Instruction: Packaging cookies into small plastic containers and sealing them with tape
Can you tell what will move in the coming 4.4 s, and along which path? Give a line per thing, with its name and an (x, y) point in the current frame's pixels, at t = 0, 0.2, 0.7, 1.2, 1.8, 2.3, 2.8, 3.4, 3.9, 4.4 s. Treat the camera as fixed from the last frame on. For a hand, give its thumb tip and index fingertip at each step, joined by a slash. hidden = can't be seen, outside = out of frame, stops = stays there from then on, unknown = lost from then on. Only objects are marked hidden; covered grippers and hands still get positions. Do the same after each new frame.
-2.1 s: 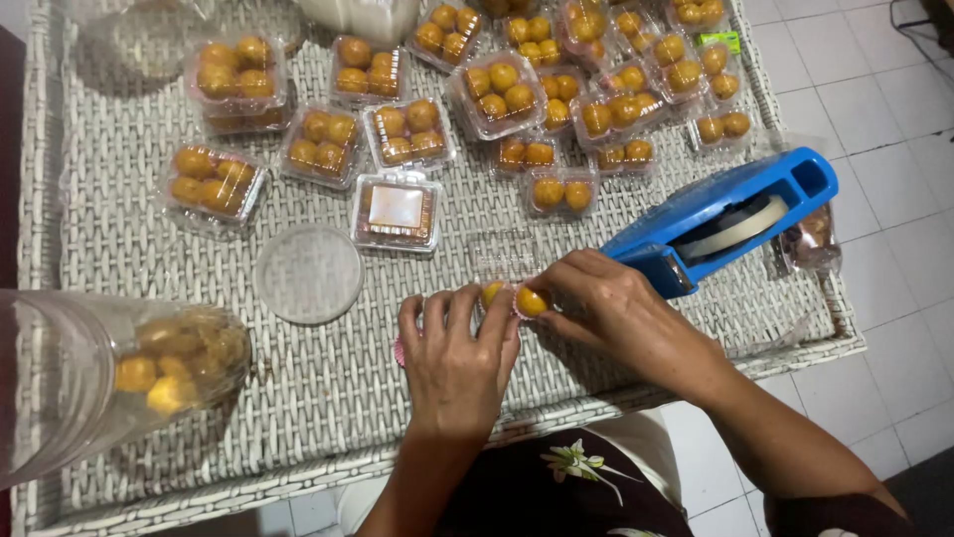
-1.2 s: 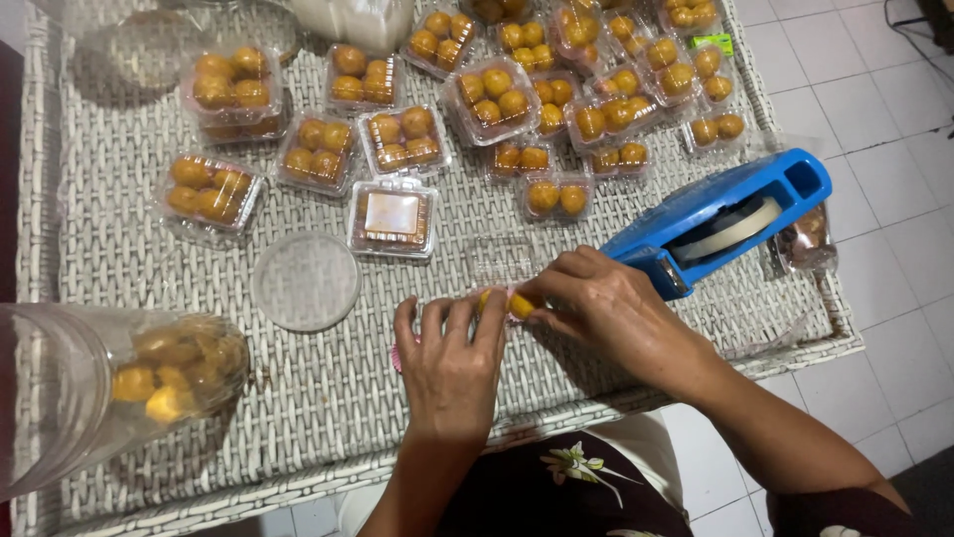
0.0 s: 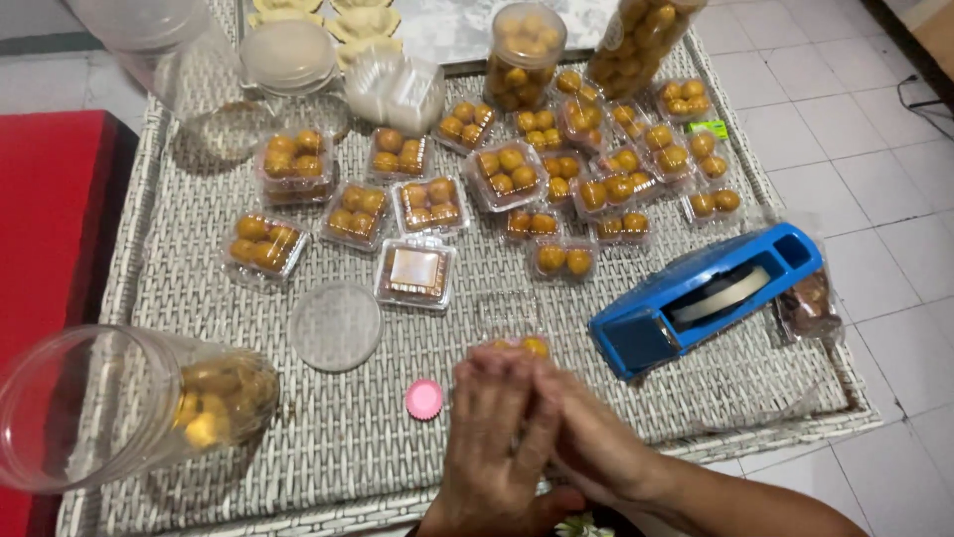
left hand: (581, 507)/(551, 400) (538, 492)/(528, 419) (517, 437)/(527, 420) (513, 394)/(518, 399) (504, 372)/(502, 380) (501, 361)/(501, 374) (501, 358)/(494, 368) (514, 353)/(498, 364) (518, 352)/(503, 354) (516, 344)/(508, 347)
right hand: (536, 370)/(477, 357) (493, 435)/(457, 419) (555, 308)/(511, 277) (546, 305)/(510, 266) (509, 395)/(501, 365) (518, 382)/(508, 356) (534, 379)/(514, 360) (536, 359)/(510, 327) (541, 344)/(514, 315) (540, 327)/(515, 302)

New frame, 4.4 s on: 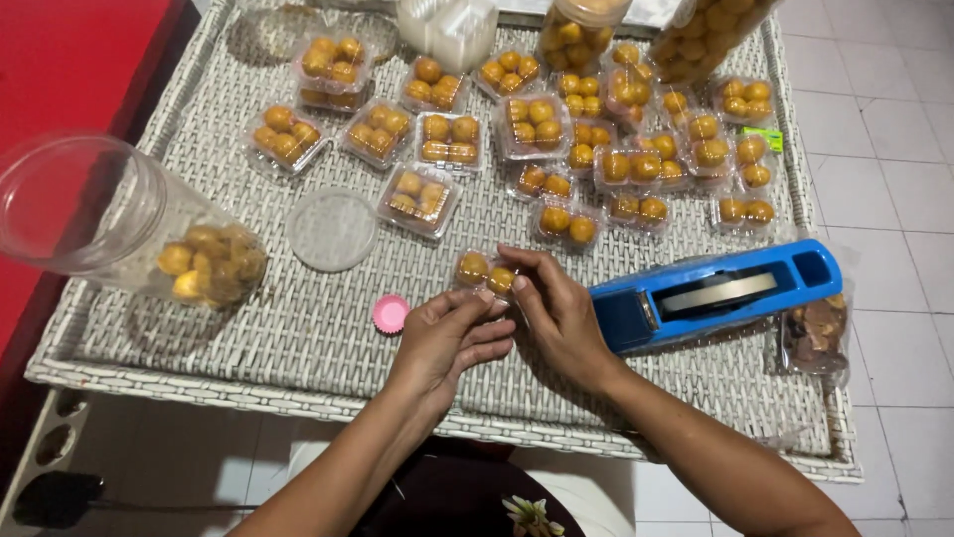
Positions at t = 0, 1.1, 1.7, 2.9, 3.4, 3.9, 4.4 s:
left hand: (493, 296)/(486, 300) (486, 297)/(485, 306) (499, 325)/(520, 337) (454, 352)/(458, 321) (428, 411)/(438, 389) (426, 390)/(441, 373) (469, 330)/(470, 314)
right hand: (518, 280)/(500, 251) (512, 290)/(501, 259) (519, 306)/(501, 256) (516, 471)/(491, 442) (538, 485)/(527, 462) (498, 344)/(491, 278) (473, 318)/(471, 231)

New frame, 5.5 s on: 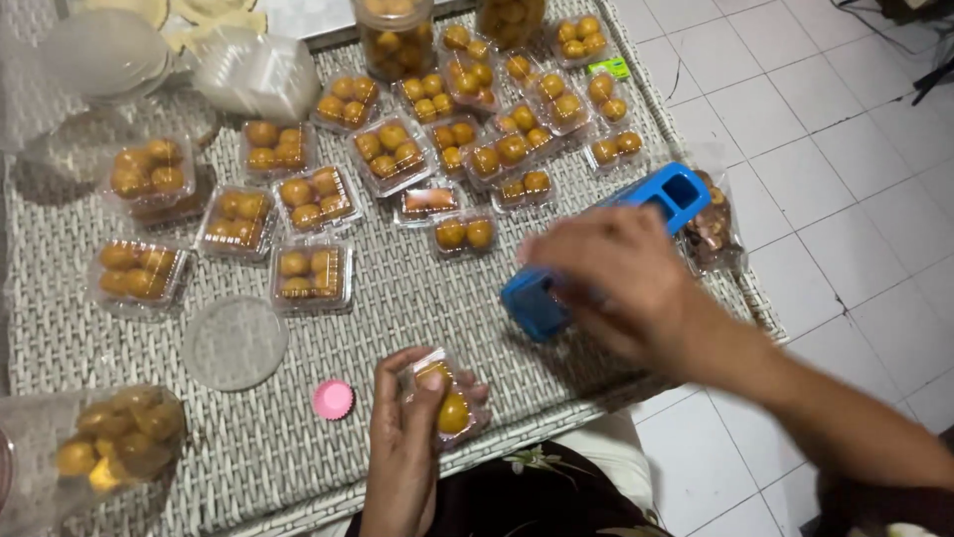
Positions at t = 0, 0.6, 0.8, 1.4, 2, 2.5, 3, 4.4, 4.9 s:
small clear clamshell box with two cookies: (444, 397) (471, 382) (476, 375) (522, 360) (508, 361) (518, 353) (514, 356) (513, 367) (508, 360)
strip of clear tape: hidden hidden hidden (569, 289) (519, 311) (504, 313) stops
left hand: (433, 374)/(433, 357) (473, 355)/(469, 343) (481, 354)/(476, 338) (532, 339)/(525, 322) (484, 335)/(508, 318) (492, 329)/(501, 315) (489, 330)/(501, 317) (493, 321)/(492, 332) (488, 318)/(490, 330)
right hand: (552, 274)/(530, 264) (564, 278)/(574, 283) (565, 283)/(577, 286) (571, 295)/(584, 303) (528, 309)/(523, 314) (511, 312)/(511, 313) (503, 321)/(514, 323) (496, 329)/(518, 325) (496, 318)/(515, 315)

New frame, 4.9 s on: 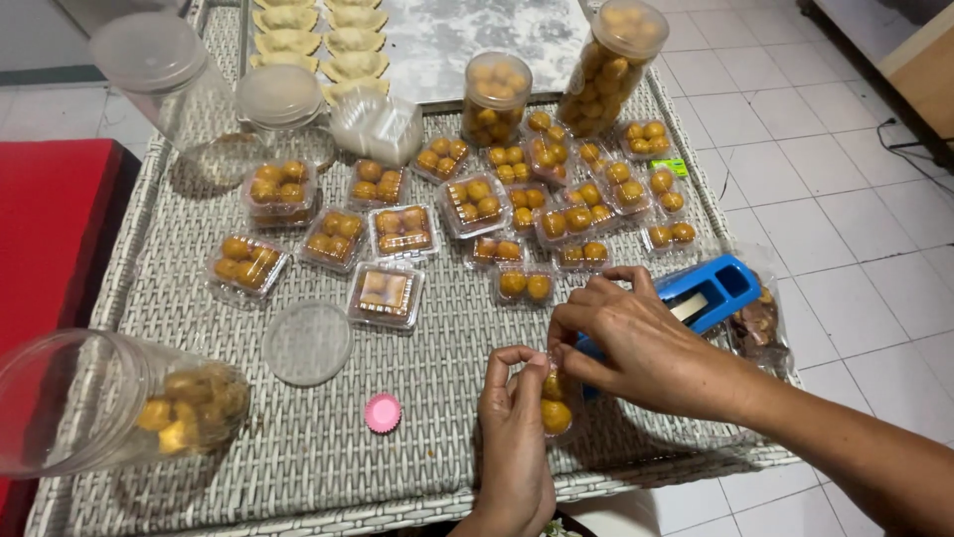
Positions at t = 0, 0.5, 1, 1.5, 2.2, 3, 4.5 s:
strip of clear tape: (549, 355) (548, 354) (551, 348) (554, 352) (564, 337) (554, 351) (558, 354)
left hand: (539, 358)/(539, 369) (532, 356)/(536, 365) (530, 356)/(531, 363) (535, 365)/(546, 368) (510, 359)/(519, 361) (527, 368)/(548, 359) (536, 361)/(544, 368)
right hand: (549, 357)/(565, 359) (548, 357)/(565, 349) (565, 355)/(573, 356) (567, 360)/(582, 362) (574, 344)/(577, 342) (562, 354)/(571, 357) (557, 354)/(579, 361)

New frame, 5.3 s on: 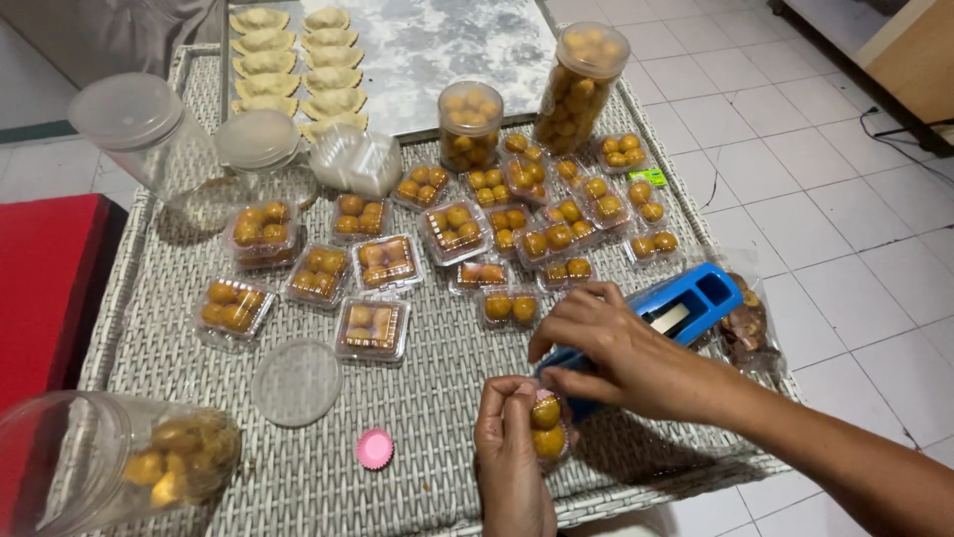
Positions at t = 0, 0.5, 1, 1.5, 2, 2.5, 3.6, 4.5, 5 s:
left hand: (524, 384)/(537, 394) (529, 391)/(536, 398) (527, 398)/(535, 405) (531, 399)/(530, 406) (530, 395)/(528, 399) (531, 398)/(527, 402) (538, 397)/(534, 400) (530, 397)/(525, 399) (526, 397)/(524, 397)
right hand: (542, 386)/(540, 367) (537, 396)/(542, 388) (541, 396)/(556, 396) (534, 385)/(543, 394) (536, 391)/(561, 391) (532, 394)/(555, 392) stops

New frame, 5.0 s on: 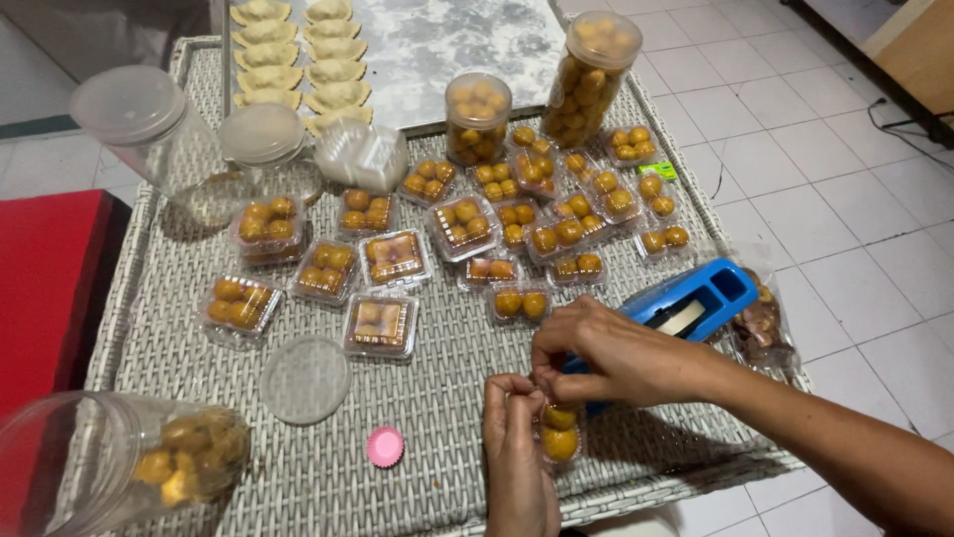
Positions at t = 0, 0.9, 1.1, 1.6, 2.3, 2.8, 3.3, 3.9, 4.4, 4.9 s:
small clear clamshell box with two cookies: (560, 430) (561, 420) (561, 418) (558, 420) (562, 415) (565, 412) (569, 411) (585, 422) stops
strip of clear tape: (544, 391) (555, 375) (554, 374) (551, 376) (559, 369) (558, 364) (558, 364) (561, 368) (563, 354) (564, 355)
left hand: (536, 394)/(534, 394) (532, 387)/(542, 381) (532, 387)/(545, 383) (531, 390)/(543, 386) (536, 390)/(543, 384) (535, 388)/(542, 383) (547, 386)/(551, 364) (582, 412)/(571, 383) (591, 406)/(566, 363) (587, 408)/(566, 367)
right hand: (545, 390)/(560, 389) (556, 370)/(566, 377) (556, 377)/(571, 377) (554, 377)/(572, 381) (565, 361)/(558, 369) (566, 354)/(550, 356) (568, 354)/(546, 355) (573, 369)/(551, 367) (572, 352)/(565, 361) (571, 355)/(562, 356)

